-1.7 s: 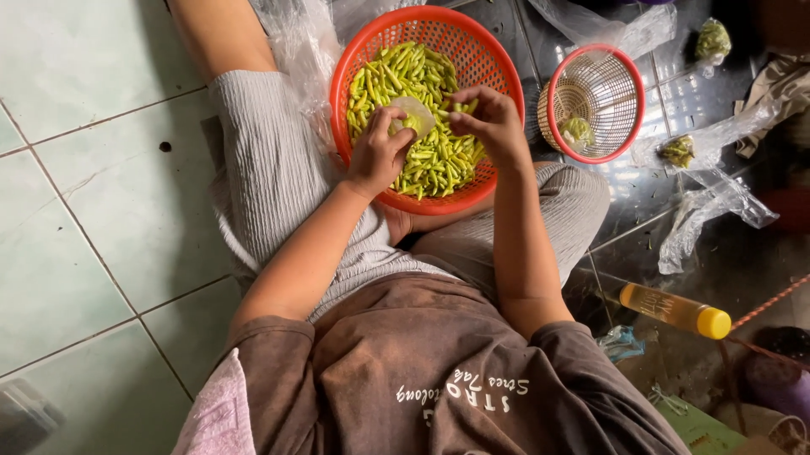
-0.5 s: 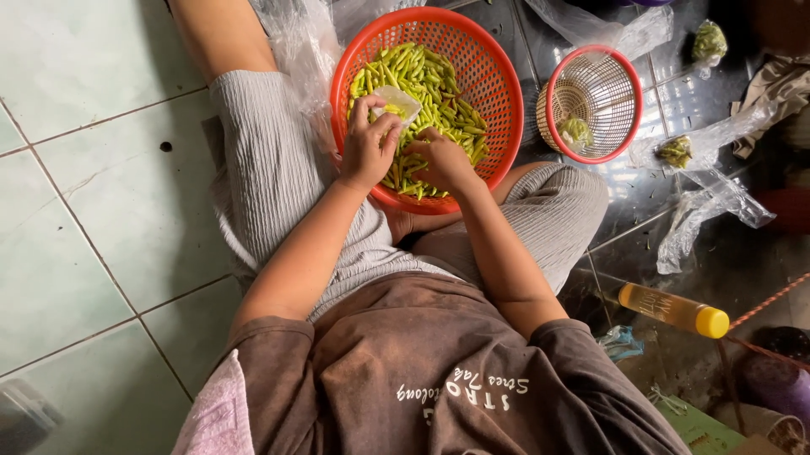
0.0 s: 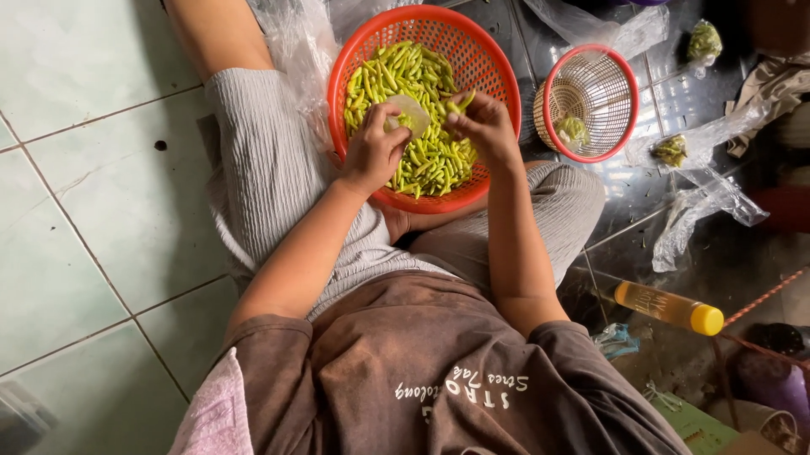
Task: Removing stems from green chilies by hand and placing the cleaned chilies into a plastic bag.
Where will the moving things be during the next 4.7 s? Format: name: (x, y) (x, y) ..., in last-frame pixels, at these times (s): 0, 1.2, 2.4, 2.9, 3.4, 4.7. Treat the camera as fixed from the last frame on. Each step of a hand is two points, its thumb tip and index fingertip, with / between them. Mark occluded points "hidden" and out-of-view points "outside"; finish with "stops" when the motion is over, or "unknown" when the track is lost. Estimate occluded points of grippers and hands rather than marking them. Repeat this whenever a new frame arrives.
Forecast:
small clear plastic bag of chilies: (406, 118) (407, 116) (426, 150) (427, 176) (441, 155) (420, 189)
left hand: (409, 135)/(405, 138) (404, 134)/(403, 133) (448, 189)/(429, 113) (418, 188)/(426, 196) (418, 168)/(412, 162) (432, 193)/(418, 210)
right hand: (443, 117)/(446, 102) (410, 117)/(417, 91) (410, 158)/(418, 144) (464, 124)/(468, 117) (463, 153)/(476, 144) (545, 111)/(537, 120)

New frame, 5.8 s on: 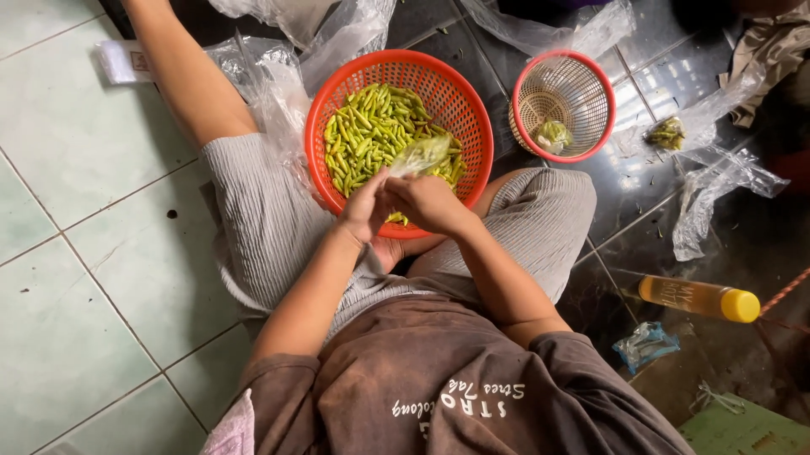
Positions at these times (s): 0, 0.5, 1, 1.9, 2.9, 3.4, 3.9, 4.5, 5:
small clear plastic bag of chilies: (419, 159) (354, 158) (393, 206) (393, 183) (388, 184) (390, 177) (394, 172) (409, 187) (560, 103)
left hand: (381, 160)/(409, 181) (375, 172)/(365, 178) (385, 174)/(380, 178) (389, 176)/(397, 175) (380, 174)/(385, 168) (378, 172)/(375, 166) (391, 174)/(389, 160) (365, 152)/(363, 152) (267, 135)/(269, 132)
right hand: (389, 200)/(386, 192) (382, 181)/(388, 184) (387, 176)/(388, 178) (394, 163)/(397, 167) (382, 173)/(385, 163) (386, 165)/(392, 151) (389, 161)/(396, 148) (407, 160)/(407, 160) (552, 110)/(578, 107)

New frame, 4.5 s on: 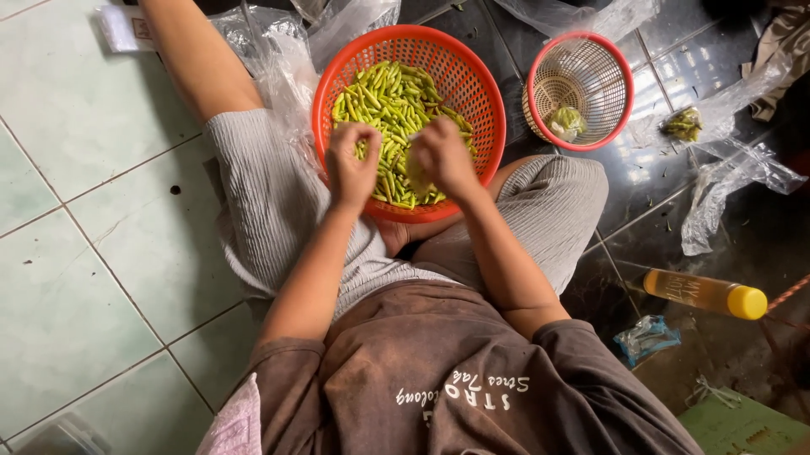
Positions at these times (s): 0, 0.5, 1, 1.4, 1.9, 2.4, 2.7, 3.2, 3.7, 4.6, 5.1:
small clear plastic bag of chilies: (419, 172) (581, 90) (568, 83) stops
small clear plastic bag: hidden (267, 77) (385, 91) (406, 108) (414, 96) (390, 117) (396, 130) (394, 151) (401, 157) (411, 149) (403, 132)
left hand: (376, 133)/(374, 134) (275, 111)/(277, 107) (390, 145)/(380, 157) (402, 153)/(394, 154) (409, 171)/(406, 158) (423, 172)/(417, 176) (388, 157)/(393, 144) (382, 159)/(379, 158) (388, 146)/(386, 152) (399, 160)/(413, 163) (403, 157)/(403, 152)
right hand: (418, 144)/(419, 144) (572, 98)/(599, 96) unknown

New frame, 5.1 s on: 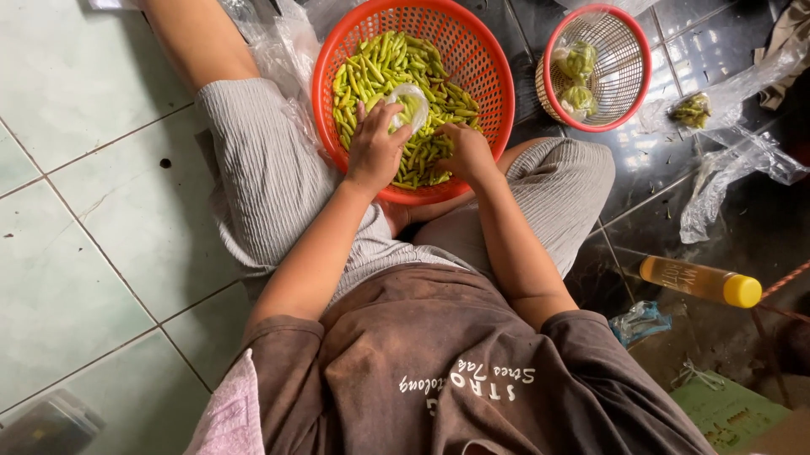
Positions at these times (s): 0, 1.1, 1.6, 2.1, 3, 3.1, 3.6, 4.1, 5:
small clear plastic bag: (406, 109) (423, 118) (416, 117) (416, 120) (399, 106) (400, 106) (415, 119) (409, 116) (402, 114)
handful of green chilies: hidden hidden hidden hidden hidden (441, 138) (462, 112) (436, 113) (417, 121)
left hand: (406, 135)/(406, 130) (408, 138)/(415, 134) (419, 143)/(417, 141) (424, 147)/(424, 142) (407, 130)/(406, 129) (408, 131)/(407, 130) (418, 142)/(414, 140) stops
right hand: (439, 168)/(437, 135) (453, 130)/(459, 107) (431, 137)/(422, 121) (427, 134)/(422, 109) (433, 160)/(427, 136) (433, 155)/(434, 130) (460, 130)/(459, 106) (434, 129)/(431, 107) (419, 125)/(416, 110)

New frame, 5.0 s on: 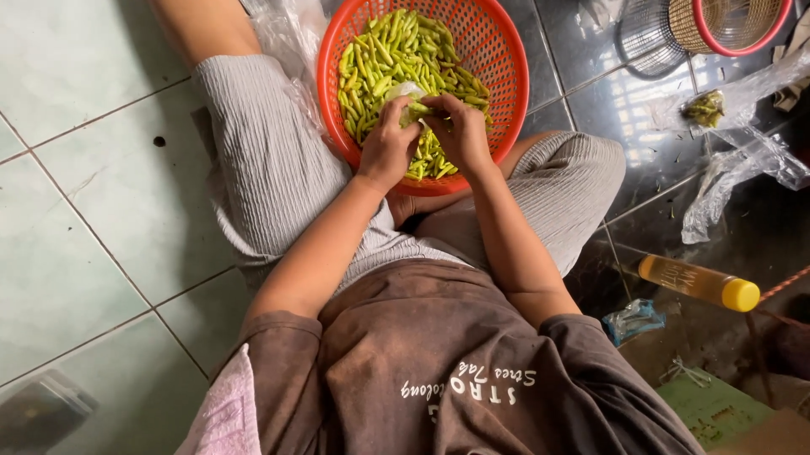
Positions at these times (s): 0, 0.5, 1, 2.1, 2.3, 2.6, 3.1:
small clear plastic bag: (406, 101) (410, 103) (413, 103) (411, 108) (423, 108) (424, 109) (399, 92)
left hand: (419, 127)/(415, 131) (420, 130)/(416, 132) (425, 135)/(423, 134) (426, 137)/(427, 136) (426, 137)/(429, 134) (428, 134)/(426, 135) (405, 114)/(403, 116)
right hand: (425, 114)/(423, 98) (433, 108)/(439, 97) (434, 115)/(439, 106) (437, 121)/(417, 83) (457, 108)/(440, 82) (418, 118)/(429, 91) (447, 121)/(452, 104)

